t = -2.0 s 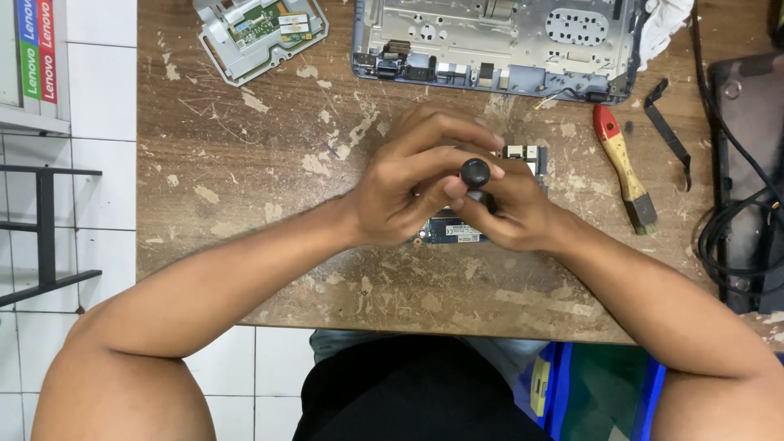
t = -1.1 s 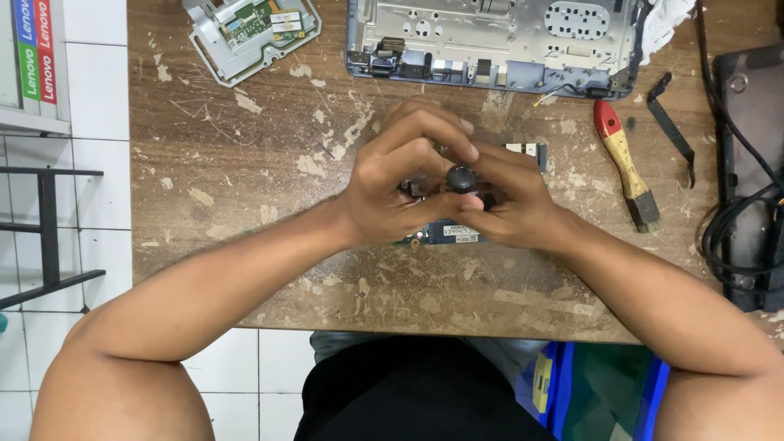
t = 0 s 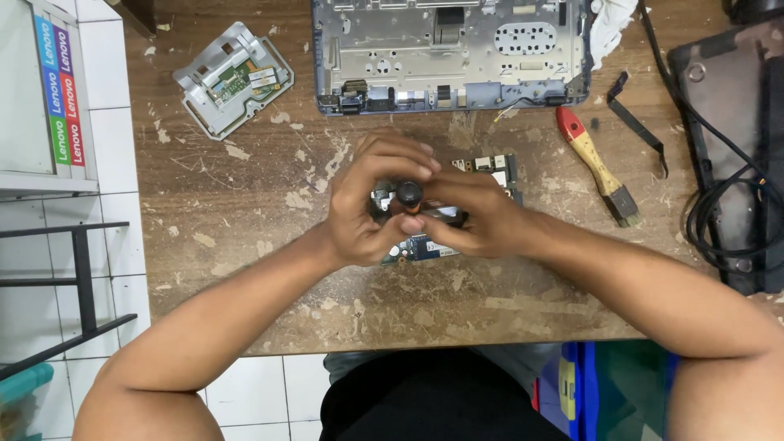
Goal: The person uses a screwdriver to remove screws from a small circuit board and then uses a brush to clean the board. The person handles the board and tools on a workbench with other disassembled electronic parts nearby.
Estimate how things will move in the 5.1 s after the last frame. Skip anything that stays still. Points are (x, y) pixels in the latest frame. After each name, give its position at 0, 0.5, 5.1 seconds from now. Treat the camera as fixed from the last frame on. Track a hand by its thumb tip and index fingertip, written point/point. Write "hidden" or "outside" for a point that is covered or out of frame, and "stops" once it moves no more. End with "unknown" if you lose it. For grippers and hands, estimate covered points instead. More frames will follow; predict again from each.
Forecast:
orange and black screwdriver: (410, 196) (415, 203) (424, 206)
left hand: (422, 226)/(430, 178) (439, 218)/(426, 197) (441, 229)/(429, 198)
right hand: (411, 219)/(397, 207) (413, 221)/(403, 205) (559, 412)/(563, 392)

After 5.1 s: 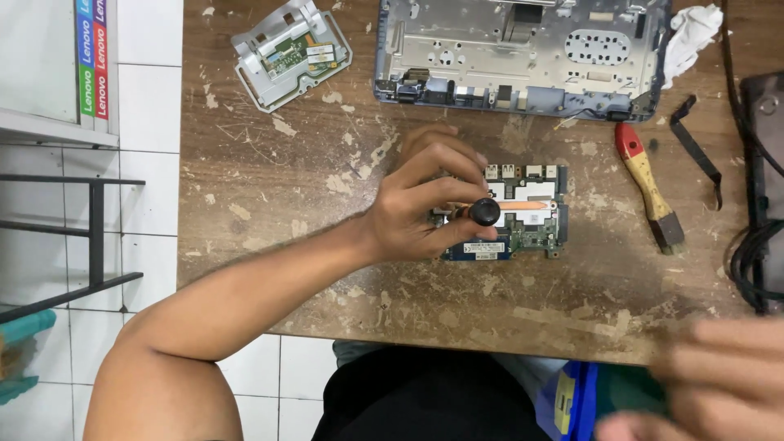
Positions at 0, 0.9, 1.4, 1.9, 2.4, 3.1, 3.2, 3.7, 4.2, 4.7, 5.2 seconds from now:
orange and black screwdriver: (480, 212) (460, 194) (477, 178) (469, 159) (468, 166) (470, 170) (470, 170) (470, 169) (469, 168) (472, 172) (464, 177)
wooden brush with red-tipped handle: (647, 185) (647, 185) (647, 185) (647, 185) (643, 175) (547, 245) (538, 233) (541, 199) (552, 185) (669, 137) (678, 144)
left hand: (496, 238)/(486, 204) (494, 207)/(464, 194) (486, 192)/(484, 154) (489, 189)/(474, 163) (489, 188)/(475, 172) (488, 196)/(477, 177) (490, 195)/(479, 176) (488, 195)/(478, 177) (488, 194)/(478, 176) (470, 189)/(482, 177) (487, 204)/(476, 181)
right hand: (596, 440)/(607, 421) (458, 212)/(472, 198) (472, 201)/(459, 192) (500, 176)/(504, 179) (637, 212)/(673, 200) (502, 246)/(512, 229) (498, 243)/(504, 231) (507, 200)/(514, 186) (504, 194)/(508, 185) (655, 165)/(685, 160) (521, 194)/(531, 186)

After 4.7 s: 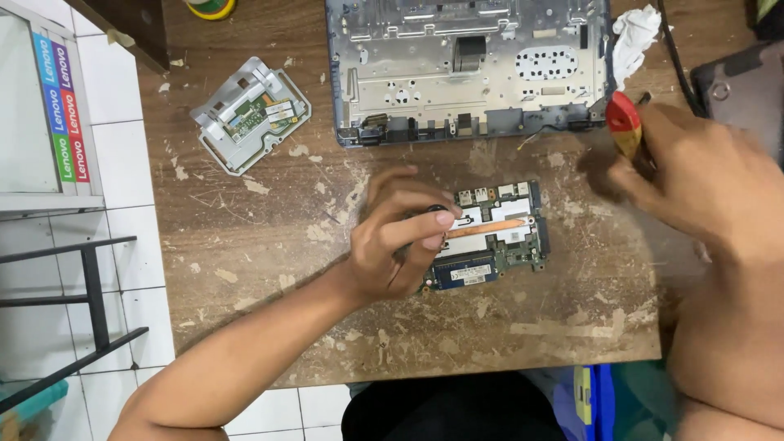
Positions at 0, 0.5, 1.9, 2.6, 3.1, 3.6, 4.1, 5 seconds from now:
orange and black screwdriver: (436, 213) (431, 217) (432, 233) (433, 237) (432, 245) (429, 240) (429, 249) (463, 237)
wooden brush with red-tipped handle: (626, 137) (633, 159) stops
left hand: (437, 229)/(445, 219) (458, 237)/(440, 222) (456, 247)/(438, 237) (431, 255)/(437, 237) (450, 253)/(432, 248) (422, 257)/(428, 245) (461, 261)/(432, 252) (457, 257)/(472, 249)
right hand: (619, 162)/(648, 153) (492, 217)/(499, 210) (425, 251)/(427, 240) (429, 252)/(431, 238) (431, 253)/(427, 243) (429, 252)/(428, 243) (431, 259)/(427, 249) (449, 249)/(453, 247)

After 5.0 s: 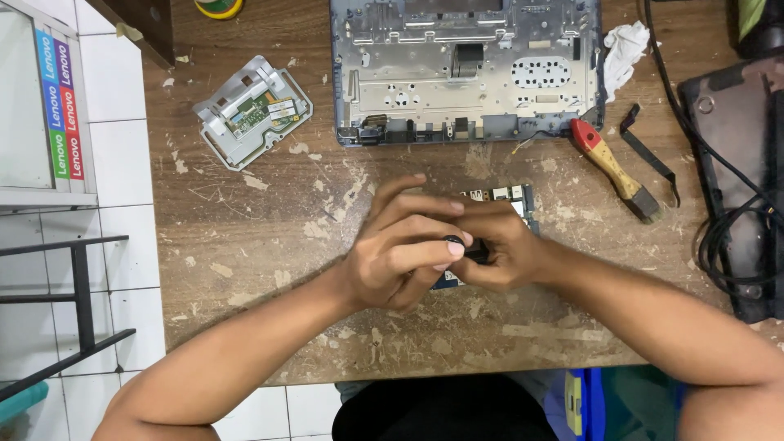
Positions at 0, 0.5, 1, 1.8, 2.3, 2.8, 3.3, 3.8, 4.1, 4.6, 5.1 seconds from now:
orange and black screwdriver: (453, 244) (455, 241) (450, 243) (455, 240) (459, 241) (460, 234) (461, 235) (476, 191) (495, 168) (530, 138) (526, 142)
left hand: (447, 263)/(461, 255) (449, 259)/(465, 248) (447, 265)/(457, 249) (456, 257)/(466, 250) (456, 258)/(469, 250) (458, 255)/(475, 243) (452, 254)/(470, 245) (408, 211)/(434, 175) (436, 204)/(436, 206) (461, 216)/(450, 219) (461, 210)/(447, 215)
right hand: (439, 255)/(444, 254) (439, 255)/(448, 247) (431, 255)/(452, 247) (439, 258)/(447, 244) (443, 256)/(453, 248) (445, 250)/(446, 244) (440, 252)/(449, 247) (445, 221)/(444, 215) (472, 182)/(460, 176) (514, 146)/(500, 142) (508, 153)/(495, 148)

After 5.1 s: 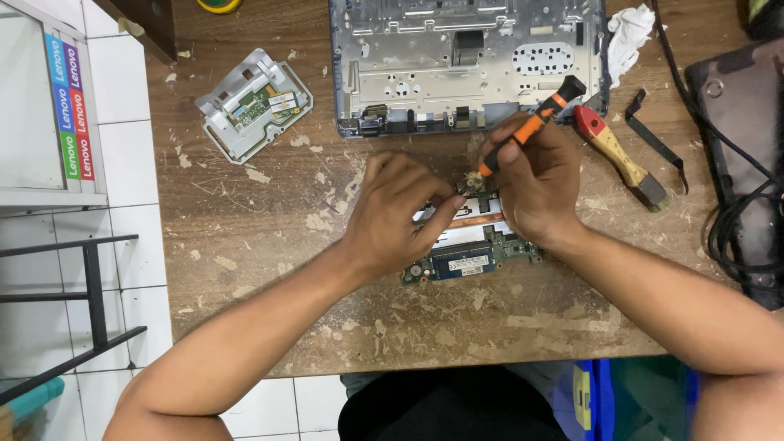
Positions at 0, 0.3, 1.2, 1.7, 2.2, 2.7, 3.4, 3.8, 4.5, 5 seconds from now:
orange and black screwdriver: (527, 130) (532, 124) (511, 146) stops
left hand: (461, 200)/(448, 205) (459, 196)/(448, 202) (462, 195)/(459, 184) (470, 202)/(469, 180) (464, 204)/(462, 190) (465, 208)/(459, 196) (464, 205)/(456, 190) (464, 204)/(454, 184) stops
right hand: (508, 141)/(496, 137) (516, 134)/(500, 131) (487, 157)/(486, 148) (485, 162)/(485, 150) (488, 164)/(480, 152) (479, 171)/(477, 159) stops

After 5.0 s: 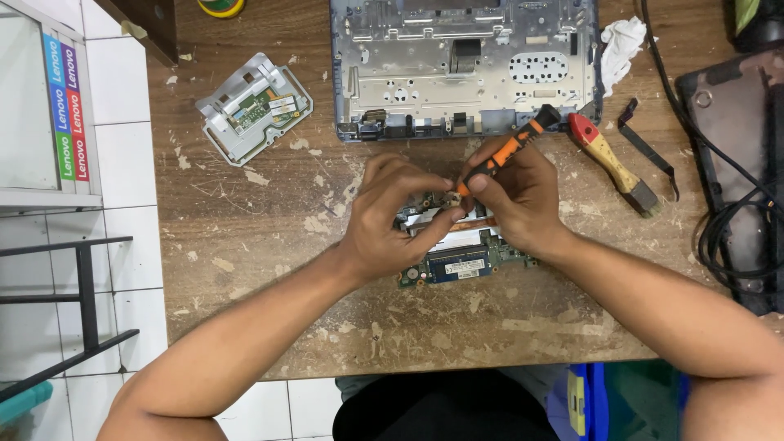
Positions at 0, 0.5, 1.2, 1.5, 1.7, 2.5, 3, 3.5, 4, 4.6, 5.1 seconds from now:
orange and black screwdriver: (505, 153) (506, 156) (506, 159) (497, 166) (473, 194) (447, 217) (430, 216) (430, 227) (431, 223) (411, 211) (398, 217)
left hand: (458, 206)/(450, 186) (456, 207)/(447, 194) (462, 217)/(447, 185) (402, 181)/(419, 173) (393, 200)/(408, 191) (389, 227)/(398, 222) (418, 237)/(433, 197) (431, 233)/(443, 216) (428, 227)/(438, 215) (429, 223)/(418, 224) (416, 223)/(405, 226)
right hand: (473, 177)/(472, 163) (475, 175)/(471, 165) (476, 175)/(473, 168) (465, 186)/(463, 175) (438, 215)/(441, 199) (417, 230)/(411, 220) (404, 238)/(413, 214) (409, 233)/(419, 215) (406, 226)/(416, 206) (398, 238)/(404, 227) (391, 232)/(401, 235)

